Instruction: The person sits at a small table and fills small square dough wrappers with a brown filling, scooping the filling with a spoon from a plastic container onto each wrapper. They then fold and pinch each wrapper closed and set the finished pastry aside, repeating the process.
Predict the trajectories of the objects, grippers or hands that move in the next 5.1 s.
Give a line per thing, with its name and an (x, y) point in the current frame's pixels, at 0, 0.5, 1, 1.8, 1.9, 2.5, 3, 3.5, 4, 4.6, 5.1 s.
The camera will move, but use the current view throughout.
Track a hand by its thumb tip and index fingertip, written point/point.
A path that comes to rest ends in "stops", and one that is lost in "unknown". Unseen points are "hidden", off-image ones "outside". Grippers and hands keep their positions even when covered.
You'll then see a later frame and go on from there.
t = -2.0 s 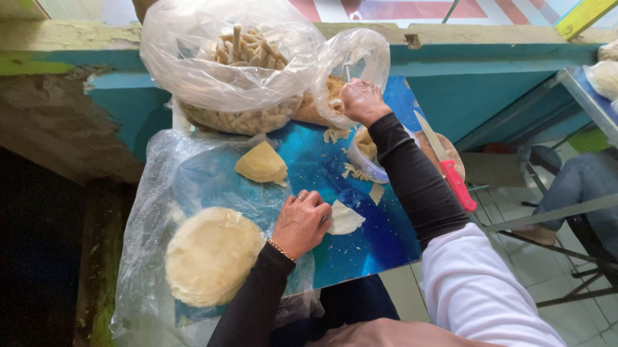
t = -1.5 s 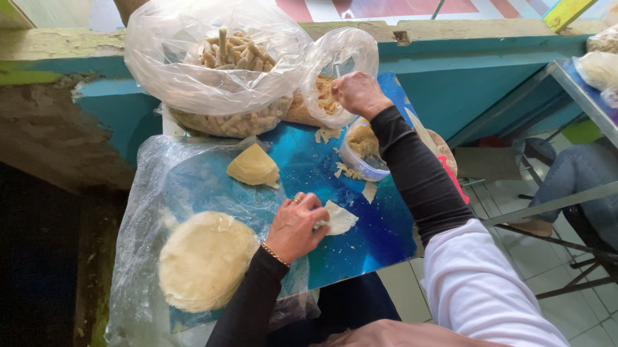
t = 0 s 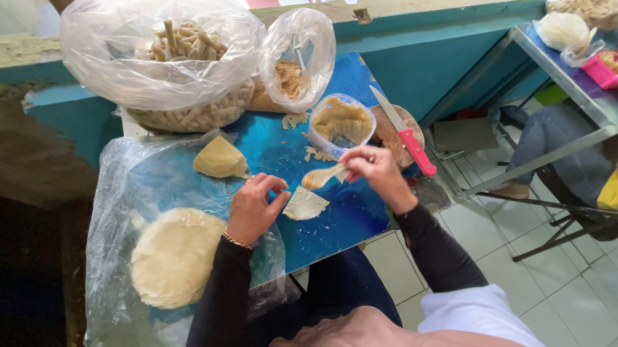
small cream plastic spoon: (325, 174) (323, 190) (331, 180) (327, 170) (326, 170) (331, 108) hidden hidden hidden hidden hidden
left hand: (288, 195)/(284, 191) (304, 210)/(307, 199) (298, 207)/(296, 198) (306, 207)/(303, 205) (307, 208)/(307, 204) (289, 208)/(281, 202) (288, 213)/(277, 207) (292, 209)/(285, 206) (300, 207)/(291, 205) (305, 210)/(301, 207) (301, 203)/(297, 197)
right hand: (352, 161)/(343, 161) (342, 177)/(334, 177) (355, 164)/(346, 164) (353, 154)/(346, 155) (353, 154)/(345, 154) (361, 97)/(352, 95) (296, 88)/(293, 74) (320, 205)/(325, 201) (320, 204)/(323, 197) (314, 216)/(313, 204) (308, 202)/(309, 191)

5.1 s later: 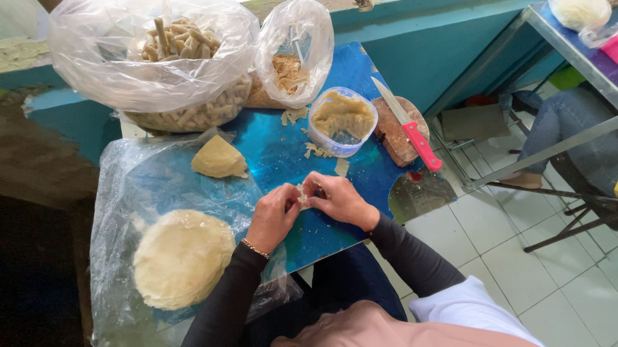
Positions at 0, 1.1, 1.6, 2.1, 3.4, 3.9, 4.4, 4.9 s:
small dough wrapper: (302, 197) (300, 196) (298, 193) (290, 179) hidden hidden hidden hidden
small dough wrapper: hidden hidden hidden hidden hidden hidden (246, 134) (305, 202)
left hand: (299, 204)/(295, 197) (298, 205)/(295, 196) (296, 201)/(293, 192) (264, 185)/(266, 174) (230, 191)/(226, 180) (227, 193)/(216, 172) (226, 192)/(216, 167) (285, 207)/(285, 196)
right hand: (306, 202)/(307, 191) (306, 197)/(307, 195) (307, 194)/(307, 189) (291, 191)/(289, 171) (211, 167)/(207, 162) (210, 155)/(210, 151) (248, 126)/(246, 126) (315, 221)/(301, 207)

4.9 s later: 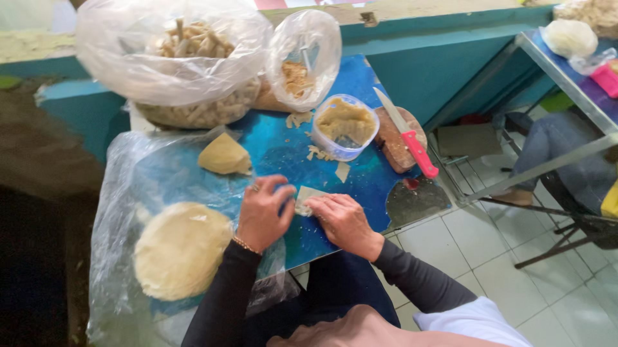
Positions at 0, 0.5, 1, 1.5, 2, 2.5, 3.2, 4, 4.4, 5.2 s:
left hand: (290, 201)/(291, 190) (296, 207)/(295, 203) (296, 209)/(296, 206) (295, 214)/(295, 211) (297, 214)/(296, 213) (295, 213)/(294, 209) (293, 211)/(291, 210) (284, 207)/(280, 208) (285, 210)/(280, 209) (287, 195)/(288, 184)
right hand: (318, 217)/(306, 202) (351, 154)/(352, 148) (318, 153)/(324, 132) (322, 157)/(334, 146) (322, 155)/(334, 143) (324, 192)/(301, 186) (352, 164)/(341, 153) (276, 37)/(282, 40) (299, 79)/(302, 80) (335, 147)/(333, 151)

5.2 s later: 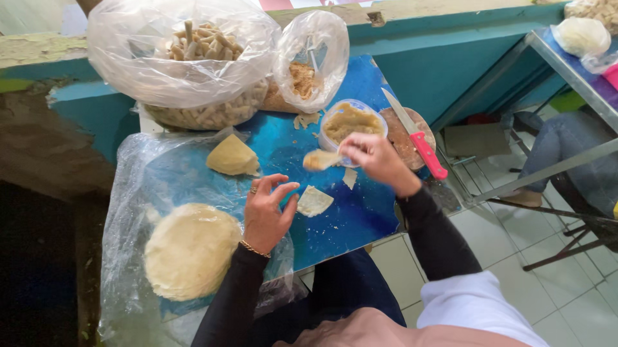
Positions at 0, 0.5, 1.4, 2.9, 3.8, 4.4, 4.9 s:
small cream plastic spoon: (326, 158) (325, 192) (335, 146) (310, 79) stops
left hand: (295, 197)/(296, 187) (312, 212)/(318, 198) (309, 210)/(311, 196) (313, 213)/(310, 204) (310, 196)/(305, 189) (310, 200)/(308, 198) (310, 199)/(308, 195)
right hand: (344, 150)/(341, 153) (344, 186)/(343, 181) (358, 136)/(354, 138) (326, 212)/(326, 195) (324, 199)/(318, 192) (317, 195)/(318, 187) (315, 197)/(315, 191)

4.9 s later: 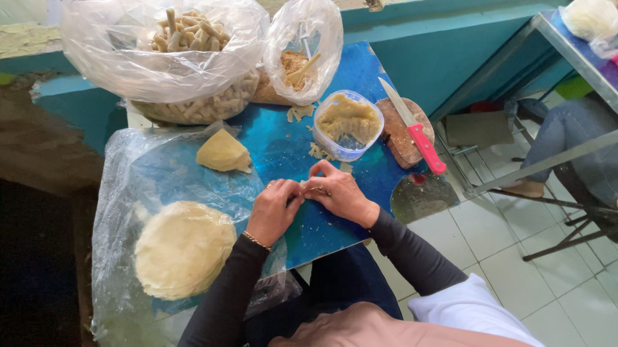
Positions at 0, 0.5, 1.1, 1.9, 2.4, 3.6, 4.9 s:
small dough wrapper: (304, 188) (306, 189) (306, 186) (292, 184) hidden hidden hidden
small dough wrapper: hidden hidden hidden hidden hidden (241, 132) (278, 177)
left hand: (301, 197)/(298, 192) (302, 198)/(300, 195) (303, 194)/(300, 191) (284, 182)/(285, 171) (263, 184)/(266, 169) (236, 176)/(229, 159) (268, 173)/(266, 169)
right hand: (306, 195)/(306, 189) (315, 198)/(314, 186) (311, 193)/(310, 184) (300, 203)/(298, 182) (232, 34)/(224, 21) (255, 126)/(245, 128) (276, 173)/(272, 164)

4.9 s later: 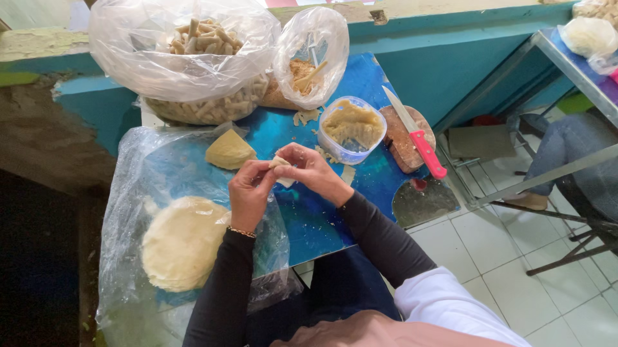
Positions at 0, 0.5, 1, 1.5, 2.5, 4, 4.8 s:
small dough wrapper: (284, 173) (322, 150) (312, 189) stops
small dough wrapper: (277, 165) (257, 166) (287, 175) (331, 185) (319, 203) stops
left hand: (275, 169)/(273, 165) (243, 165)/(243, 161) (278, 175)/(279, 170) (293, 180)/(298, 177) (299, 199)/(297, 198) stops
right hand: (283, 169)/(279, 161) (339, 138)/(332, 135) (309, 198)/(316, 178) (344, 177)/(336, 173) (352, 164)/(360, 143) (347, 169)/(346, 154) (349, 167)/(345, 157)

